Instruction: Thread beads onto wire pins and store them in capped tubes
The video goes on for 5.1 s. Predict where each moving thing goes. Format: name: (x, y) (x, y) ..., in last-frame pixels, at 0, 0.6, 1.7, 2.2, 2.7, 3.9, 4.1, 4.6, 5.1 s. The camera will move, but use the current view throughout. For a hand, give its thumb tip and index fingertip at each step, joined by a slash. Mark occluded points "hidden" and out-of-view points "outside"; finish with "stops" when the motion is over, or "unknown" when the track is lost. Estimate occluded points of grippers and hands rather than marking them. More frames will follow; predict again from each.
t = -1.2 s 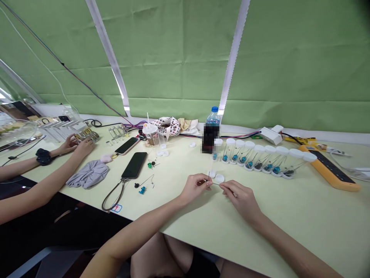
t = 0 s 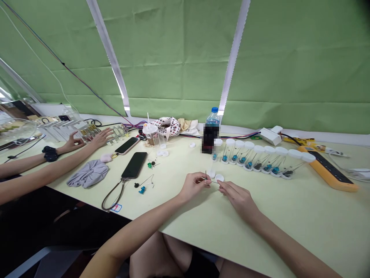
right hand: (223, 191)/(216, 183) (223, 192)/(215, 186) (228, 189)/(219, 179) (230, 190)/(220, 181) (226, 187)/(220, 189) (225, 190)/(217, 184) (223, 190)/(217, 185) (225, 186)/(224, 194) (225, 189)/(218, 184)

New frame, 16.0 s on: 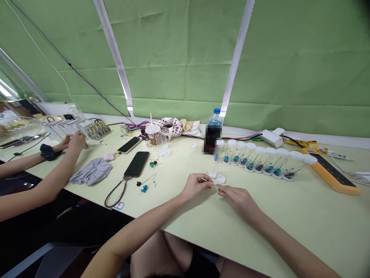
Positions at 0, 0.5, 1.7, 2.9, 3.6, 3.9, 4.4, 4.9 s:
green bead piece with wire pin: (205, 180) (205, 180) (206, 181) (201, 169) (200, 169) (199, 168) (199, 169) (195, 164)
left hand: (214, 184)/(213, 184) (214, 184)/(213, 184) (215, 185)/(215, 186) (203, 170)/(205, 167) (199, 165)/(202, 168) (198, 164)/(201, 166) (198, 165)/(201, 167) (200, 164)/(199, 162)
right hand: (223, 194)/(216, 188) (222, 191)/(215, 190) (222, 185)/(221, 198) (224, 191)/(229, 200) (222, 192)/(224, 195) (220, 192)/(222, 196) (217, 192)/(216, 191) (206, 184)/(205, 185)

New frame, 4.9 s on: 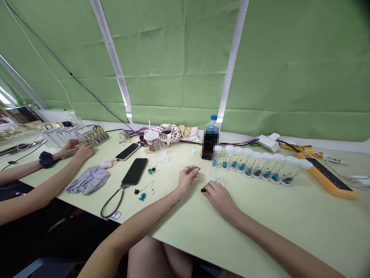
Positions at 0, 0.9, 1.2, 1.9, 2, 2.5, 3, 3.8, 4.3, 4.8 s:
green bead piece with wire pin: (194, 170) (204, 177) (204, 177) (206, 179) (205, 179) (205, 178) (206, 179) (207, 181) stops
black bead piece: (203, 190) (212, 185) (213, 185) (212, 182) (212, 182) (211, 181) (212, 183) stops
left hand: (199, 170)/(198, 168) (208, 181)/(207, 177) (209, 181)/(207, 177) (209, 183)/(208, 178) (210, 183)/(208, 178) (209, 183)/(208, 179) (210, 184)/(209, 179) (211, 187)/(210, 181) stops
right hand: (205, 191)/(205, 192) (215, 187)/(214, 189) (214, 188)/(215, 190) (216, 186)/(213, 182) (215, 186)/(213, 184) (215, 187)/(213, 185) stops

